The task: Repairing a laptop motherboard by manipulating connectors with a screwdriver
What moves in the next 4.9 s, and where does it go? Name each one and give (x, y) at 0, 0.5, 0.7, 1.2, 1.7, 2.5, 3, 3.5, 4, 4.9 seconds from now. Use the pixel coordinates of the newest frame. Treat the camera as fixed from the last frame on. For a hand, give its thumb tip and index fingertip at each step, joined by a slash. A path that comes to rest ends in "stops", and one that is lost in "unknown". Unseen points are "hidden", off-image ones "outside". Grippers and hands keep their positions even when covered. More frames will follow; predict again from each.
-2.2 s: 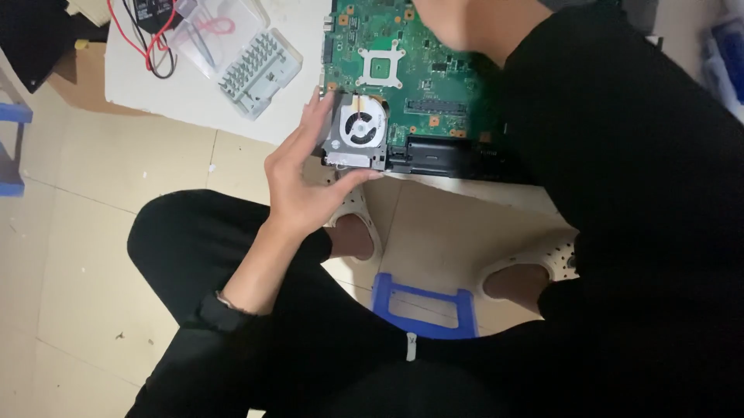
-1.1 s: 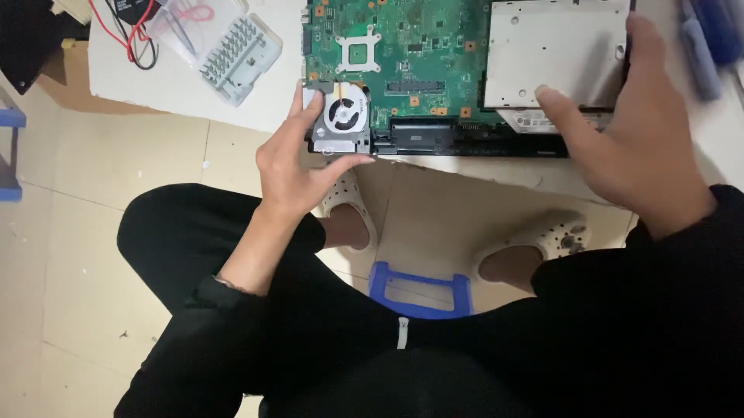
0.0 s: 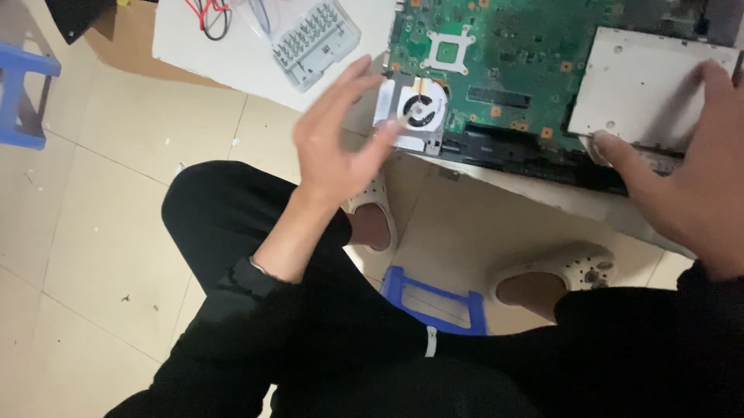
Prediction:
blue and grey screwdriver: outside outside outside outside outside (616, 100) (565, 114) (547, 115) (547, 110) (540, 110)
left hand: (412, 130)/(384, 71) (324, 35)/(313, 23) (450, 112)/(434, 59) (569, 146)/(569, 89) (527, 130)/(521, 80) (427, 171)/(453, 63) (409, 148)/(450, 69) (423, 156)/(449, 66) (426, 158)/(449, 67) (431, 167)/(445, 68)

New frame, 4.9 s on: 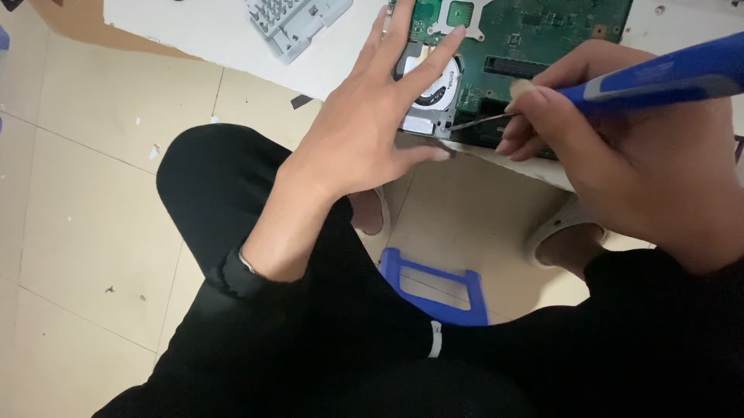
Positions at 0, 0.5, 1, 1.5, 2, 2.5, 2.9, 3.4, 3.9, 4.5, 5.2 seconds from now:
opened laptop with green motherboard: (570, 33) (568, 33) (561, 36) (560, 37) (556, 39) (570, 41) (566, 40) (566, 42) (564, 44) (560, 48) (560, 50)
blue and grey screwdriver: (604, 91) (604, 89) (616, 81) (606, 83) (604, 87) (737, 23) outside outside (741, 20) (734, 24) (724, 46)
tiny silver screw: (449, 129) (451, 124) (452, 127) (449, 127) (450, 126) (486, 86) (515, 85) (516, 85) (502, 87) hidden hidden
left hand: (437, 151)/(459, 33) (453, 131)/(459, 37) (449, 160)/(458, 38) (449, 159)/(459, 38) (449, 162)/(459, 39) (449, 159)/(465, 37) (465, 152)/(468, 29) (488, 155)/(498, 48) (484, 161)/(495, 51) stops
right hand: (519, 91)/(523, 110) (520, 86)/(526, 113) (539, 73)/(526, 92) (524, 81)/(527, 102) (524, 82)/(527, 103) (649, 64)/(613, 51) outside/(667, 27) outside/(649, 34) outside/(651, 33) outside/(654, 36) (639, 28)/(634, 51)

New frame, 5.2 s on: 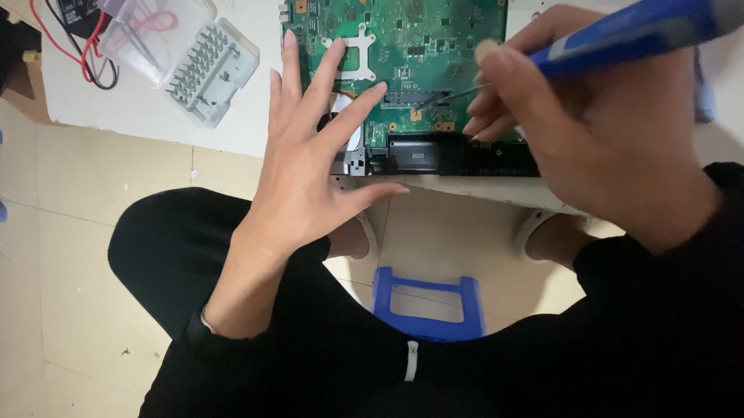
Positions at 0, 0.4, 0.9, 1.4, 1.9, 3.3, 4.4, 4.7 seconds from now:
blue and grey screwdriver: (575, 52) (569, 79) (561, 101) (548, 129) (545, 164) (529, 189) (523, 197) (522, 201)
right hand: (482, 54)/(492, 72) (471, 88)/(481, 95) (464, 107)/(472, 106) (456, 123)/(472, 119) (471, 167)/(469, 129) (466, 191)/(460, 155) (465, 206)/(456, 162) (468, 209)/(454, 163)

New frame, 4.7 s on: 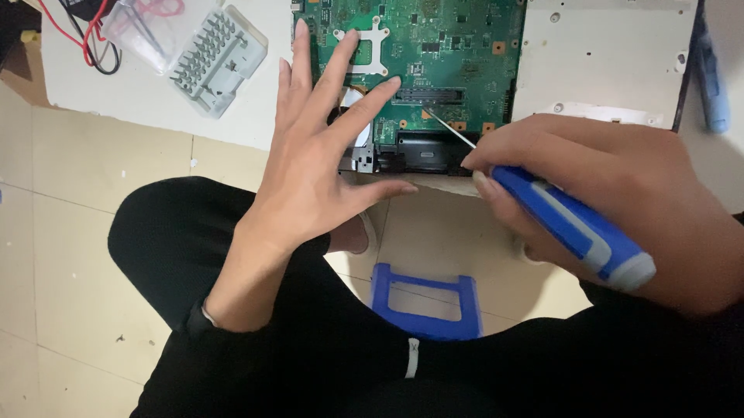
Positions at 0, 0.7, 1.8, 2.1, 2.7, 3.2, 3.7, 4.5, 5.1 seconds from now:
blue and grey screwdriver: (538, 202) (539, 210) (539, 223) (544, 227) (560, 219) (628, 139) (636, 138) (688, 127) (733, 127)
tiny silver screw: (427, 110) (425, 110) (432, 124) (430, 127) (422, 122) (432, 119) (428, 115) (420, 104) (425, 113)
left hand: (420, 188)/(400, 82) (420, 184)/(400, 82) (433, 166)/(432, 116) (433, 166)/(431, 115) (427, 153)/(416, 109) (422, 132)/(406, 108) (426, 117)/(430, 114) (405, 99)/(403, 104) (419, 110)/(417, 105)
right hand: (482, 208)/(469, 160) (492, 218)/(470, 174) (497, 228)/(473, 189) (502, 231)/(472, 189) (509, 225)/(477, 183) (552, 133)/(520, 136) (564, 131)/(529, 136) (581, 100)/(542, 123) (633, 107)/(571, 131)

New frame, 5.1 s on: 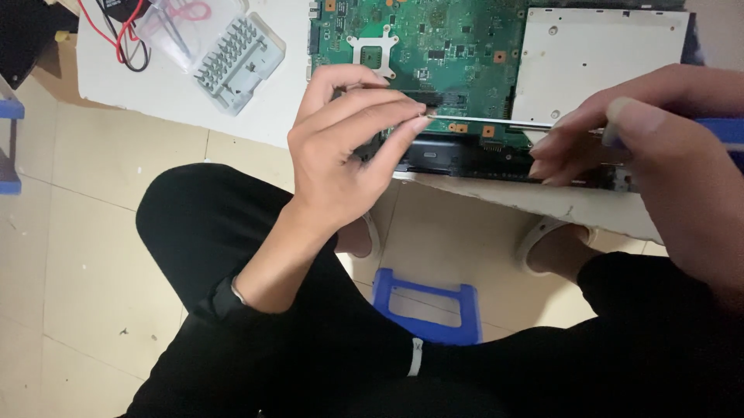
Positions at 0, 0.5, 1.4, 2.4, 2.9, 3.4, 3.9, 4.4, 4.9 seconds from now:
blue and grey screwdriver: (709, 132) (634, 137) (641, 131) (635, 132) (609, 122) (631, 118) (620, 102) (616, 95) (608, 96)
left hand: (422, 112)/(421, 108) (427, 119)/(429, 124) (426, 129)/(426, 132) (432, 135)/(426, 125) (360, 103)/(357, 50) (346, 73)/(370, 68) (358, 79)/(381, 79) stops
right hand: (618, 113)/(563, 135) (635, 128)/(589, 145) (644, 120)/(591, 129) (643, 119)/(588, 127) (564, 151)/(566, 119) (558, 61)/(519, 113) (536, 53)/(514, 104) (526, 50)/(509, 106) (517, 55)/(509, 106)

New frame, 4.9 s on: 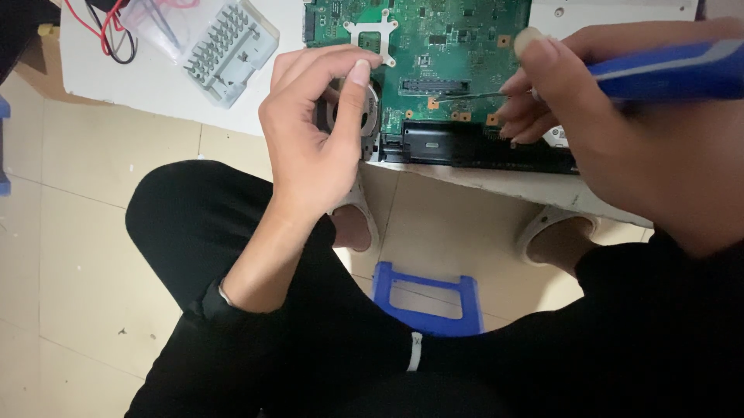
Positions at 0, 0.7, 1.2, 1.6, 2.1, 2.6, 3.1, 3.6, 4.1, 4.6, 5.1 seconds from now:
blue and grey screwdriver: (616, 78) (605, 78) (608, 74) (577, 57) (601, 53) (628, 57) (638, 27) (622, 26) (589, 40) (582, 43) (579, 42)
tiny silver screw: (436, 100) (438, 101) (438, 101) (443, 101) (484, 90) (492, 83) (450, 98) (439, 97) (430, 99) stops
left hand: (358, 68)/(381, 67) (360, 69)/(382, 69) (363, 70)/(385, 69) (380, 71)/(396, 66) (500, 90)/(493, 86) (493, 81)/(494, 87) (432, 166)/(406, 52) (439, 146)/(419, 77) stops
right hand: (521, 36)/(511, 92) (507, 35)/(509, 99) (516, 34)/(511, 92) outside/(533, 66) outside/(552, 61) (541, 53)/(552, 38) outside/(616, 17) outside/(621, 2) outside outside/(603, 8) outside/(598, 1)

